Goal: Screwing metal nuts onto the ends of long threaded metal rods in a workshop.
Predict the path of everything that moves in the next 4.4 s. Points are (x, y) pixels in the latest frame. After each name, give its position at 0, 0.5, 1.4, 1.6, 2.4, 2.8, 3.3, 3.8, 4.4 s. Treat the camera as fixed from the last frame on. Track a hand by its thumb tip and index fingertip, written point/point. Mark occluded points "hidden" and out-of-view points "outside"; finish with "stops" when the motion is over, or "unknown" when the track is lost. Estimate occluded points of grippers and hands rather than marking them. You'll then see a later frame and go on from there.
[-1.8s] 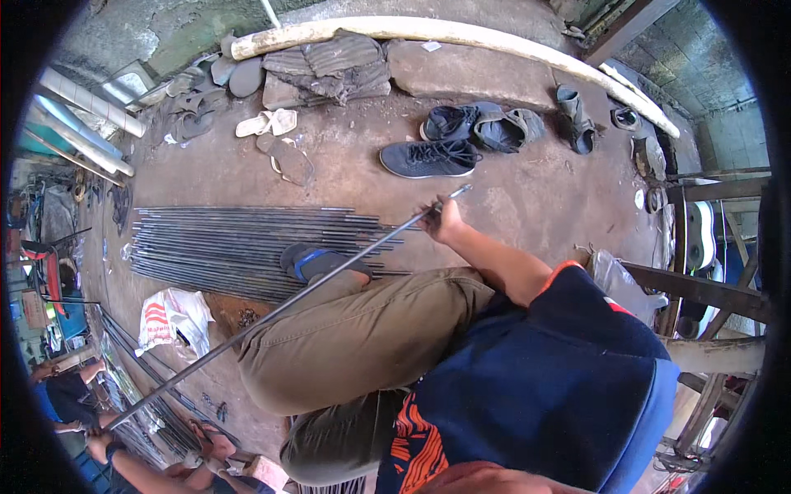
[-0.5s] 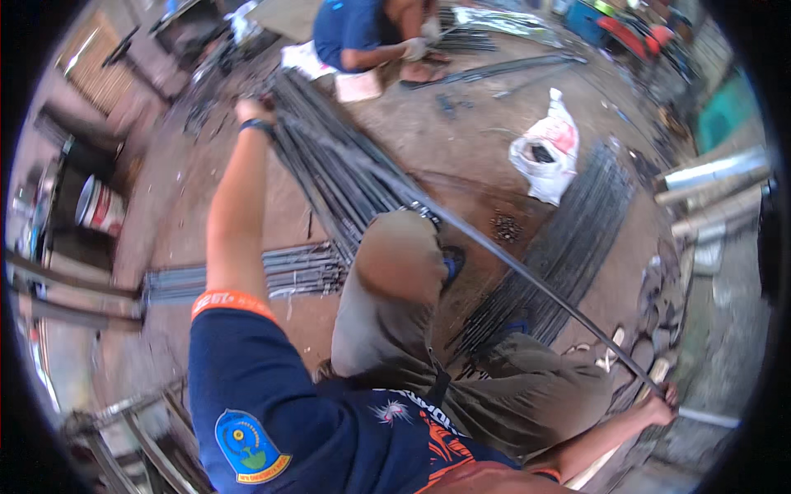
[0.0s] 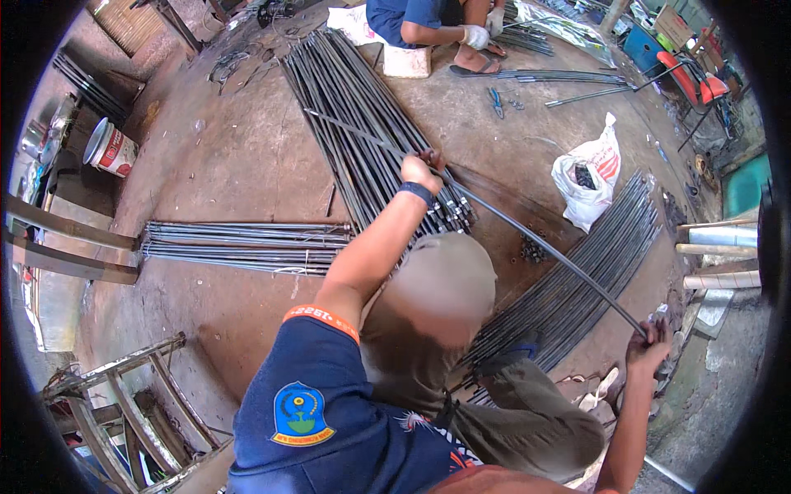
long dark threaded metal rod with nut: (467, 195) (393, 152) (365, 156) (367, 160) (378, 162) (380, 174) (386, 160) stops
left hand: (406, 149)/(419, 151) (394, 127)/(375, 130) (359, 139)/(356, 143) (366, 147)/(358, 153) (378, 148)/(365, 149) (383, 162)/(367, 158) (388, 148)/(375, 135) (381, 144)/(365, 132) (375, 144)/(358, 139)
right hand: (664, 322)/(661, 321) (478, 239)/(468, 237) (421, 218)/(422, 219) (424, 225)/(426, 220) (417, 240)/(424, 224) (426, 254)/(432, 243) (432, 236)/(438, 229) stops

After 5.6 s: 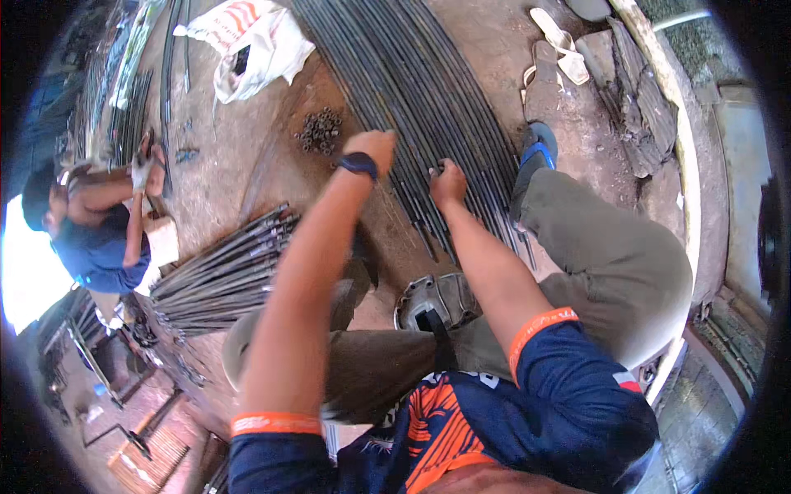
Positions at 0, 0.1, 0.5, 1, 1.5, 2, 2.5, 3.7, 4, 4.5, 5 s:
long dark threaded metal rod: hidden hidden hidden hidden (390, 117) (388, 119) (381, 124) (331, 35) outside hidden hidden
left hand: (386, 153)/(383, 145) (414, 147)/(404, 140) (415, 142)/(397, 138) (411, 136)/(393, 135) (409, 142)/(398, 144) (412, 148)/(397, 145) (407, 152)/(389, 149) (386, 94)/(399, 113) (416, 109)/(417, 105) (472, 103)/(443, 74) unknown
right hand: (432, 170)/(443, 162) (431, 174)/(441, 164) (438, 177)/(443, 171) (440, 175)/(445, 166) (431, 175)/(437, 163) (432, 173)/(440, 163) (413, 192)/(418, 175) (427, 176)/(424, 179) (379, 6)/outside unknown

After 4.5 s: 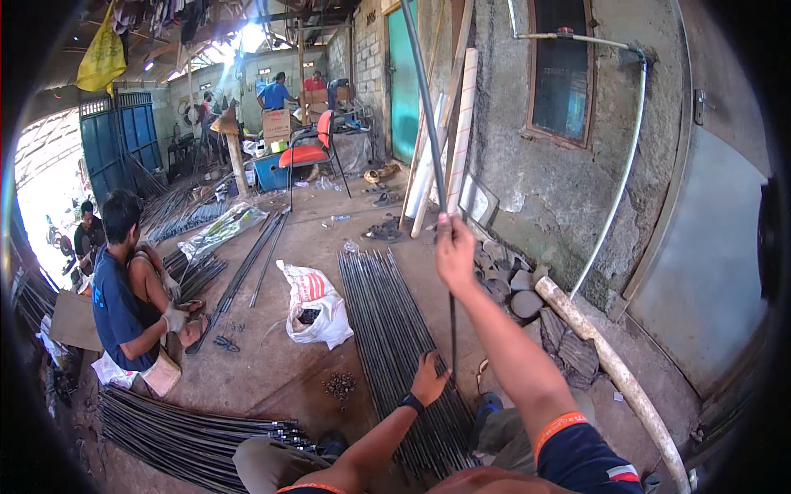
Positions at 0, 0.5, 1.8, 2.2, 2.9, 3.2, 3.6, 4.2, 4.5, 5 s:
long dark threaded metal rod: (439, 179) (409, 205) (457, 347) (454, 348) (434, 351) (435, 353) (421, 367) (428, 365) (432, 361) (444, 350)
left hand: (446, 364)/(434, 351) (357, 231)/(360, 210) (415, 305)/(420, 299) (407, 298)/(405, 295) (352, 325)/(354, 315) (339, 366)/(341, 365) (350, 399)/(355, 392) (356, 396)/(354, 399) (386, 331)/(378, 331) (365, 275)/(370, 276)
right hand: (441, 216)/(438, 226) (523, 328)/(530, 336) (426, 309)/(429, 311) (422, 317)/(428, 317) (406, 329)/(405, 319) (407, 330)/(406, 323) (398, 350)/(397, 345) (399, 349)/(400, 342) (401, 337)/(401, 334) (406, 322)/(408, 318)

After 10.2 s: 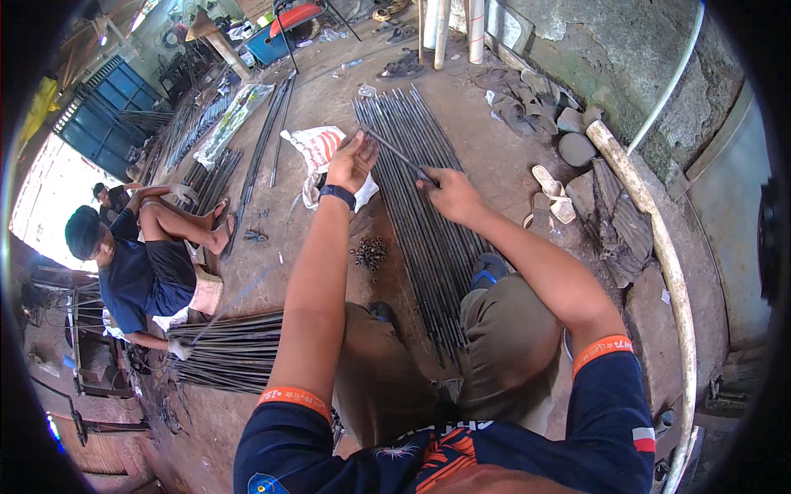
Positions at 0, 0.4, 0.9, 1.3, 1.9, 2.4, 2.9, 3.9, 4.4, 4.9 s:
small metal nut: (365, 130) (364, 128) (378, 132) (379, 129) (373, 129) (386, 131) (368, 130) (383, 127) stops
left hand: (356, 130)/(362, 129) (357, 147)/(358, 152) (375, 121)/(376, 125) (379, 128)/(380, 132) (359, 135)/(365, 142) (383, 127)/(384, 133) (363, 150)/(359, 161) (382, 124)/(390, 123) (372, 146)/(365, 149) (360, 143)/(365, 154)

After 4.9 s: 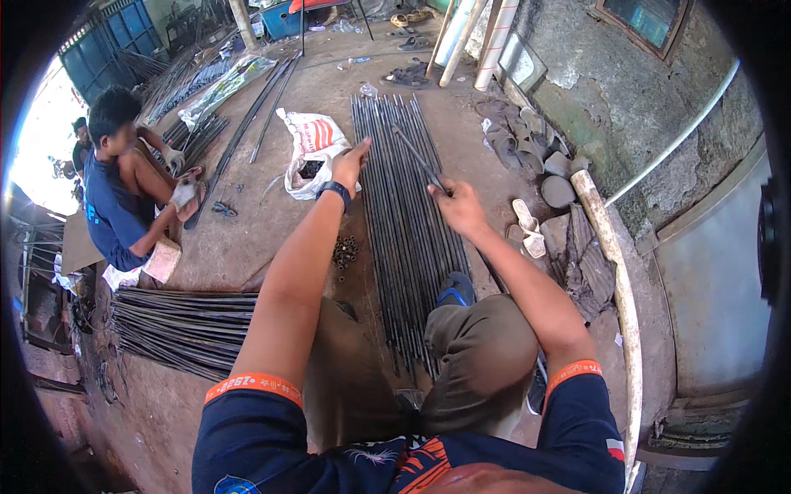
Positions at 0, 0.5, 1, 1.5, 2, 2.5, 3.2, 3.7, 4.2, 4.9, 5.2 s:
left hand: (369, 139)/(369, 152) (399, 131)/(394, 152) (398, 130)/(397, 137) (382, 129)/(381, 141) (394, 133)/(391, 140) (405, 126)/(409, 135) (384, 126)/(387, 139) (397, 129)/(397, 138) (401, 130)/(397, 144) (399, 129)/(400, 147) (379, 133)/(379, 150)

